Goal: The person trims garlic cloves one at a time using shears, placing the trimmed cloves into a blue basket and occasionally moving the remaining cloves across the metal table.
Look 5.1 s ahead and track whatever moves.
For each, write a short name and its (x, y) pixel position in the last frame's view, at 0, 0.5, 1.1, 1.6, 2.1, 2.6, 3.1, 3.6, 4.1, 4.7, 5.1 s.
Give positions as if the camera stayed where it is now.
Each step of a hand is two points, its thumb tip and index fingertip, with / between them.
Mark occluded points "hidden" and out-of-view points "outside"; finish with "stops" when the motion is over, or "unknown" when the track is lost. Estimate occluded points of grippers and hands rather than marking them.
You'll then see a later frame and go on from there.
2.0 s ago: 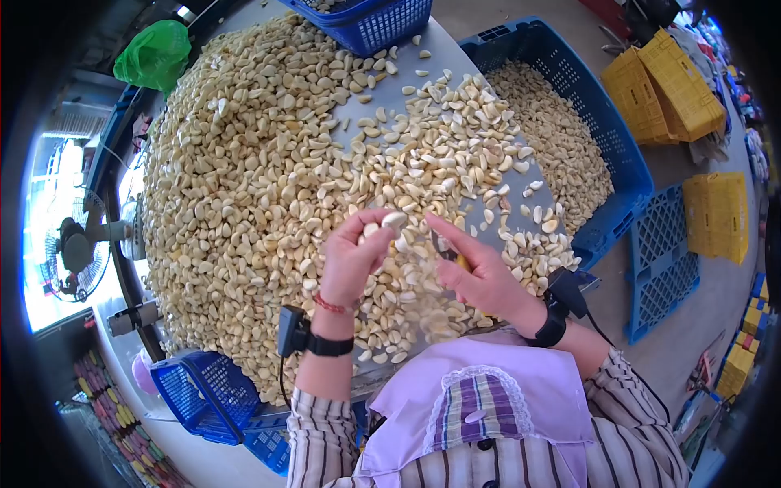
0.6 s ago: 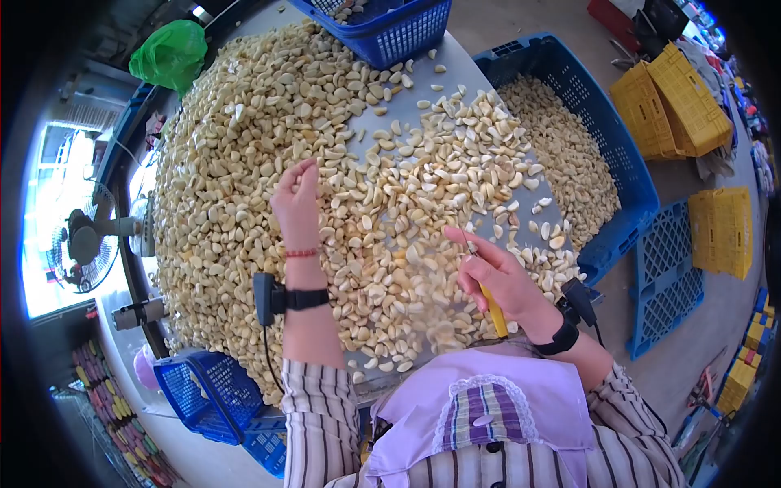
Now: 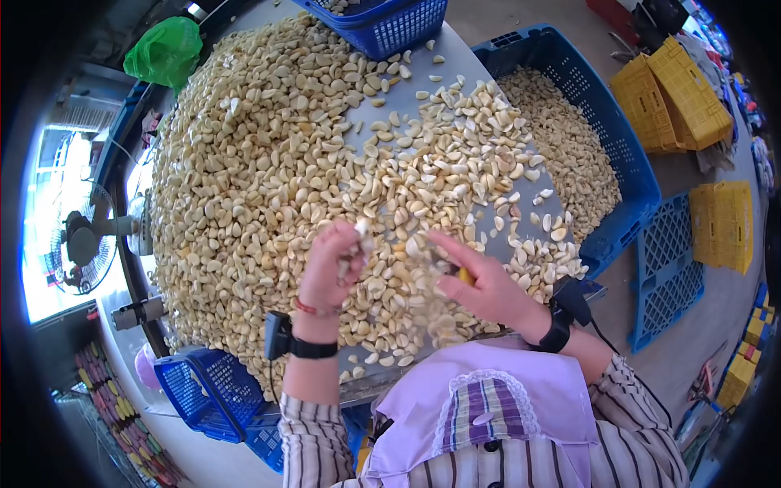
yellow-handled shears: (461, 273) (445, 299) (515, 279) (494, 292) (485, 290) (448, 310) (473, 310) (454, 299) (475, 300) (447, 303) (443, 315)
handful of garlic cloves: (355, 250) (397, 309) hidden hidden hidden hidden hidden hidden hidden hidden hidden
peeled garlic clove: hidden hidden hidden hidden hidden (414, 292) (343, 298) hidden hidden hidden hidden
left hand: (350, 231)/(351, 235) (392, 284)/(393, 287) (168, 375)/(155, 378) (399, 313)/(388, 299) (398, 275)/(397, 263) (408, 305)/(405, 296) (330, 304)/(329, 288) (375, 290)/(377, 281) (366, 264)/(358, 272) (400, 300)/(394, 279) (410, 314)/(400, 302)
right hand: (444, 279)/(439, 227) (425, 306)/(409, 257) (502, 244)/(491, 215) (475, 260)/(467, 229) (460, 274)/(453, 246) (434, 324)/(422, 274) (444, 293)/(428, 261) (435, 308)/(419, 267) (446, 281)/(432, 257) (429, 320)/(420, 278) (427, 333)/(412, 274)

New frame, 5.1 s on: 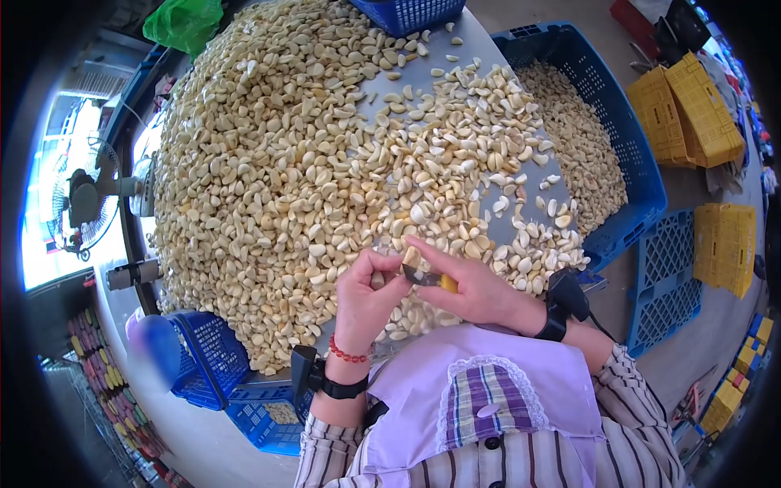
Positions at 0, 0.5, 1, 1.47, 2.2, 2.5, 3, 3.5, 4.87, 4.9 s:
yellow-handled shears: (442, 282) (486, 260) (428, 273) (422, 299) (419, 291) (415, 304) (435, 285) (425, 303) (418, 291) (419, 289)
peeled garlic clove: hidden hidden (343, 260) (385, 302) hidden hidden hidden hidden hidden hidden
peeled garlic clove: hidden hidden hidden hidden (359, 264) (378, 315) hidden hidden hidden hidden
peeled garlic clove: hidden hidden hidden hidden hidden hidden (281, 238) (378, 325) hidden hidden
left hand: (408, 280)/(398, 266) (378, 265)/(362, 251) (339, 270)/(337, 257) (366, 302)/(362, 298) (351, 274)/(347, 271) (372, 309)/(372, 306) (282, 244)/(279, 239) (376, 319)/(373, 318) (286, 250)/(275, 249) (288, 250)/(277, 249)
right hand: (423, 299)/(412, 238) (470, 222)/(453, 206) (413, 282)/(403, 243) (405, 313)/(378, 278) (403, 305)/(383, 255) (402, 317)/(372, 283) (413, 298)/(397, 256) (412, 320)/(386, 283) (409, 302)/(389, 267) (408, 303)/(389, 268)

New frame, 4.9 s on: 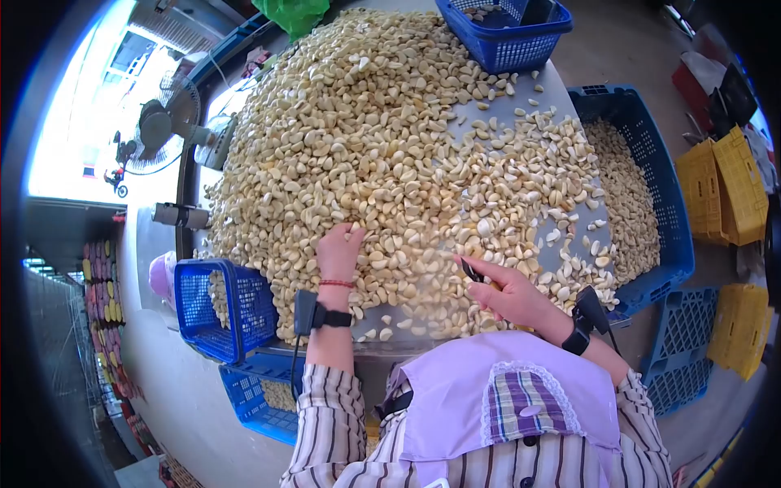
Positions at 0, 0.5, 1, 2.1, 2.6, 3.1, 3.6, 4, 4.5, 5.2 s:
yellow-handled shears: (483, 281) (482, 288) (481, 286) (569, 227) (528, 267) (515, 273) (541, 258) (526, 236) (569, 178) (553, 216)
peeled garlic clove: (355, 227) (423, 269) hidden hidden hidden hidden hidden hidden hidden hidden
left hand: (359, 231)/(347, 228) (413, 269)/(416, 258) (338, 266)/(345, 267) (401, 261)/(403, 255) (448, 275)/(444, 267) (465, 275)/(454, 272) (465, 242)/(461, 239) (448, 210)/(459, 214) (524, 247)/(543, 236) (370, 195)/(375, 182)
right hand: (473, 289)/(461, 258) (466, 299)/(457, 255) (474, 296)/(473, 246) (555, 228)/(565, 200) (509, 269)/(512, 238) (504, 279)/(490, 243) (524, 257)/(520, 222) (509, 244)/(512, 208) (573, 183)/(572, 161) (530, 179)/(530, 166)

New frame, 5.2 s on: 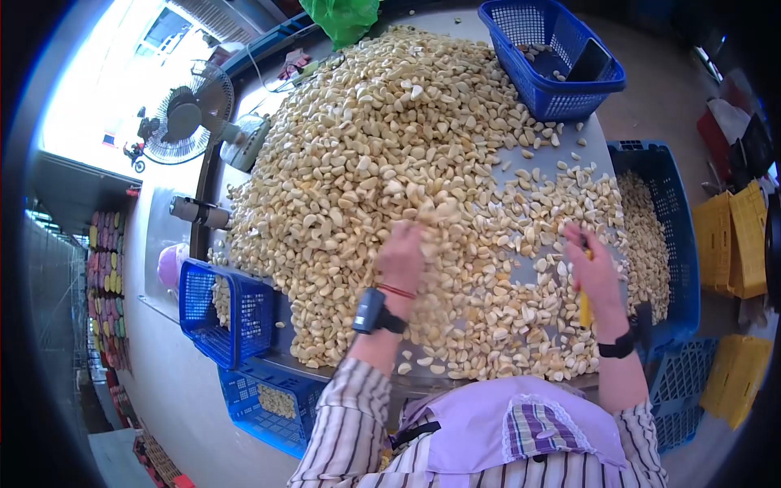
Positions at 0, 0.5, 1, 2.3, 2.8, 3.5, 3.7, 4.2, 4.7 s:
yellow-handled shears: (586, 283) (591, 314) (557, 331) (543, 308) (555, 325) (562, 321) (555, 304) (566, 323) (578, 301)
peeled garlic clove: hidden hidden hidden (520, 271) (499, 258) hidden hidden hidden hidden
peeled garlic clove: hidden hidden hidden hidden hidden (500, 232) (526, 277) (511, 220) hidden
left hand: (410, 234)/(417, 222) (415, 249)/(413, 231) (492, 261)/(488, 261) (510, 277)/(512, 267) (487, 247)/(499, 242) (499, 229)/(496, 232) (517, 277)/(516, 271) (511, 212)/(514, 219) (516, 229)/(517, 230)
right hand: (571, 246)/(571, 231) (603, 262)/(584, 249) (551, 296)/(545, 278) (530, 311)/(540, 266) (549, 296)/(542, 268) (555, 297)/(550, 270) (544, 304)/(545, 266) (562, 289)/(551, 264) (570, 290)/(571, 259)

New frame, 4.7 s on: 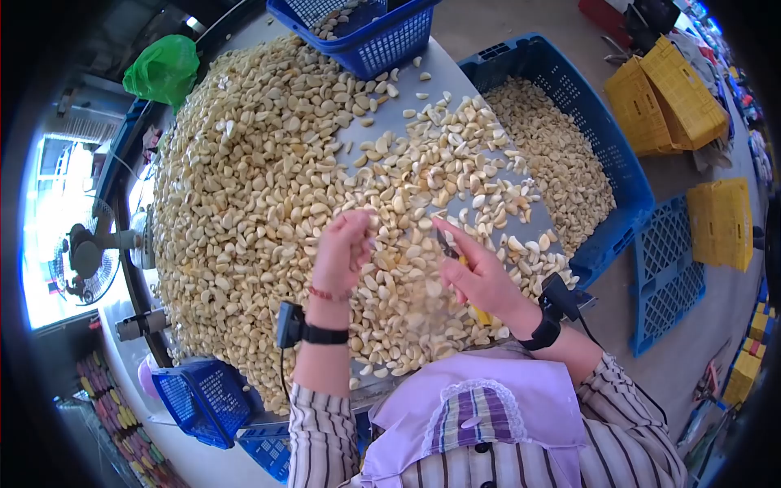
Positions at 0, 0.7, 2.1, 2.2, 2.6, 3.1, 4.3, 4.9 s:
yellow-handled shears: (463, 268) (463, 284) (468, 267) (448, 275) (417, 308) (484, 307) (448, 333) (388, 355)
peeled garlic clove: hidden hidden (371, 179) (386, 229) (390, 286) hidden hidden hidden
left hand: (365, 217)/(369, 217) (358, 253)/(374, 256) (375, 191)/(374, 189) (380, 238)/(381, 233) (387, 304)/(385, 297) (149, 390)/(145, 382) (306, 322)/(293, 320) (361, 354)/(347, 339)
right hand: (443, 264)/(436, 223) (438, 258)/(424, 228) (447, 267)/(441, 226) (430, 282)/(429, 229) (403, 325)/(385, 272) (468, 268)/(456, 229) (417, 297)/(403, 279) (379, 373)/(351, 327)

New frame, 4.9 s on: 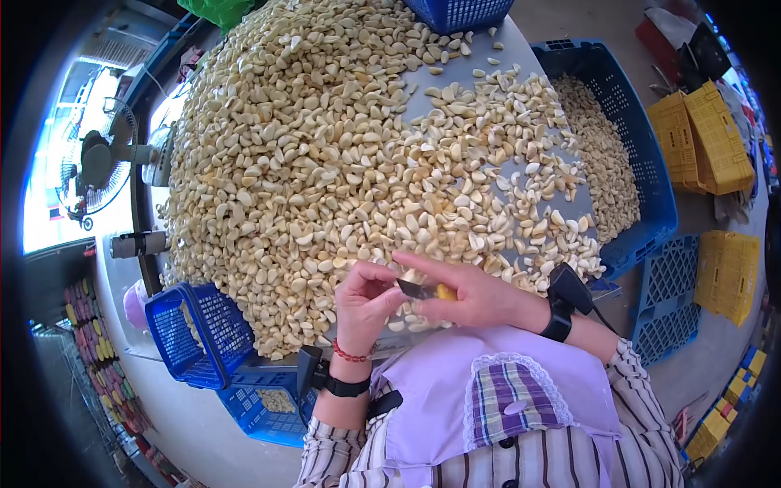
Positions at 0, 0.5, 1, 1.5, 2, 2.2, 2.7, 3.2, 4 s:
yellow-handled shears: (437, 292) (453, 268) (455, 288) (491, 273) (464, 269) (495, 273) (469, 262) (484, 257) (470, 269)
peeled garlic clove: (397, 285) (414, 261) (425, 276) hidden hidden hidden hidden hidden hidden
peeled garlic clove: hidden hidden hidden (362, 213) (417, 294) hidden hidden hidden hidden
peeled garlic clove: hidden hidden hidden hidden hidden hidden (393, 236) (395, 271) hidden
left hand: (400, 290)/(388, 270) (398, 267)/(411, 256) (419, 293)/(406, 282) (364, 212)/(353, 215) (418, 286)/(413, 286) (361, 235)/(360, 229) (392, 243)/(384, 237) (404, 287)/(396, 275) (436, 269)/(422, 259)
right hand: (423, 311)/(399, 254) (436, 279)/(419, 231) (438, 308)/(413, 255) (462, 247)/(445, 212) (445, 277)/(430, 233) (468, 240)/(453, 211) (450, 275)/(443, 224) (458, 259)/(444, 223) (456, 277)/(435, 243)

